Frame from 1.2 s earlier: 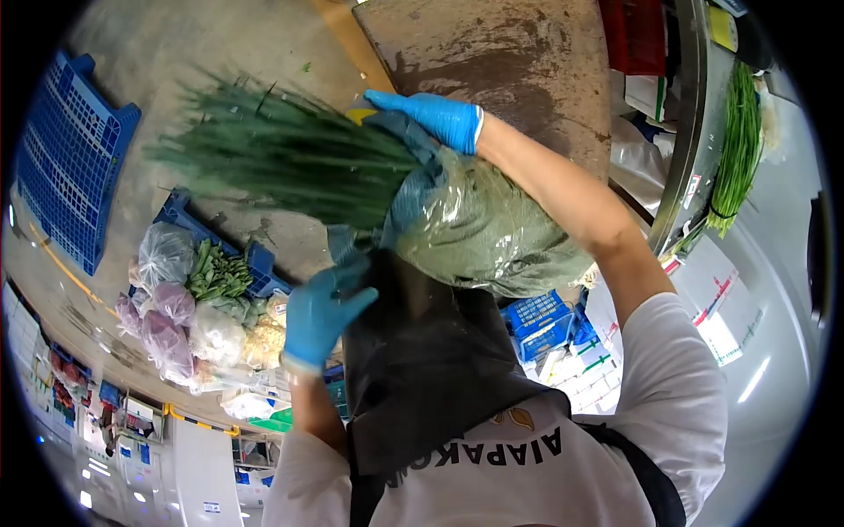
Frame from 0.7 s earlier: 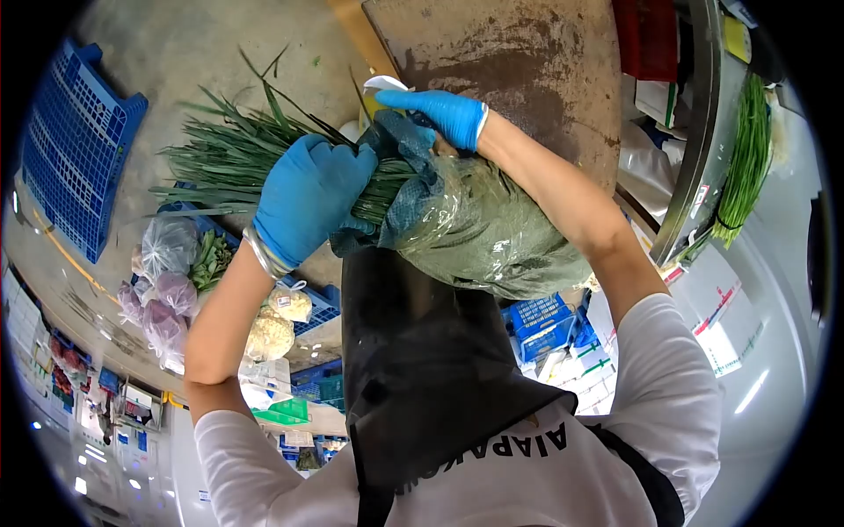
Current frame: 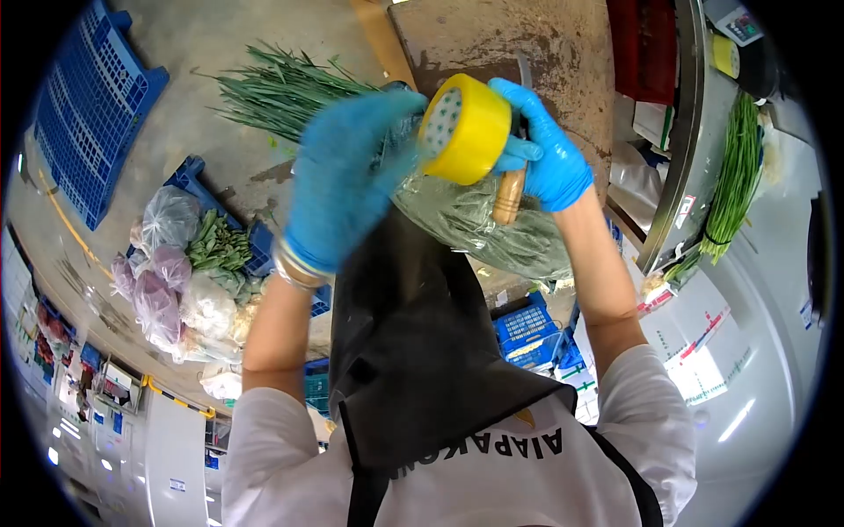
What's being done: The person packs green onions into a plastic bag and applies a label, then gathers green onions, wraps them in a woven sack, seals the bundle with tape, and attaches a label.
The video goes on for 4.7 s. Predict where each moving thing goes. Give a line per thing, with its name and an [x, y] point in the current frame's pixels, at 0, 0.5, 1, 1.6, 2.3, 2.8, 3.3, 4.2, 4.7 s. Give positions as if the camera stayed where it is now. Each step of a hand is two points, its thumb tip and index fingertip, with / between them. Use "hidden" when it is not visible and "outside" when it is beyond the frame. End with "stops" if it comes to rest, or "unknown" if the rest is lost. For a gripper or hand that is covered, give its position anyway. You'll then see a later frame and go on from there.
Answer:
yellow tape roll: [464, 128] [374, 264] [366, 208] [300, 215] [407, 326] [614, 301] [696, 212] [696, 228] [696, 228]
wooden-handled knife: [514, 158] [495, 215] [494, 216] [401, 243] [436, 289] hidden hidden [714, 192] [714, 192]
white and red label: [684, 211] [684, 211] [684, 211] [684, 211] [684, 211] [684, 211] [684, 211] [650, 258] [585, 320]
left hand: [417, 157]/[405, 88] [384, 267]/[381, 272] [369, 202]/[358, 187] [288, 203]/[293, 203] [456, 327]/[457, 307] [650, 337]/[654, 308] [644, 337]/[644, 319] [657, 310]/[652, 296] [595, 339]/[589, 333]
right hand: [507, 92]/[495, 102] [498, 180]/[471, 195] [467, 205]/[452, 211] [402, 256]/[401, 250] [467, 346]/[459, 313] [642, 352]/[658, 327] [709, 244]/[719, 239] [661, 292]/[674, 273] [601, 351]/[602, 339]

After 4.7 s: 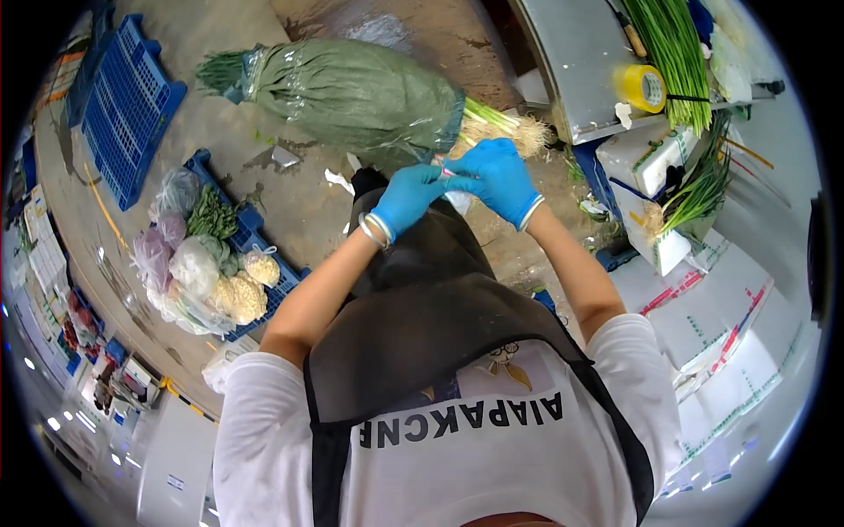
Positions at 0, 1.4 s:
white and red label: [450, 175] [297, 70]
white label backing paper: [458, 200] [280, 238]
left hand: [452, 183]/[450, 184] [278, 238]/[281, 244]
right hand: [450, 185]/[453, 173] [268, 106]/[263, 68]

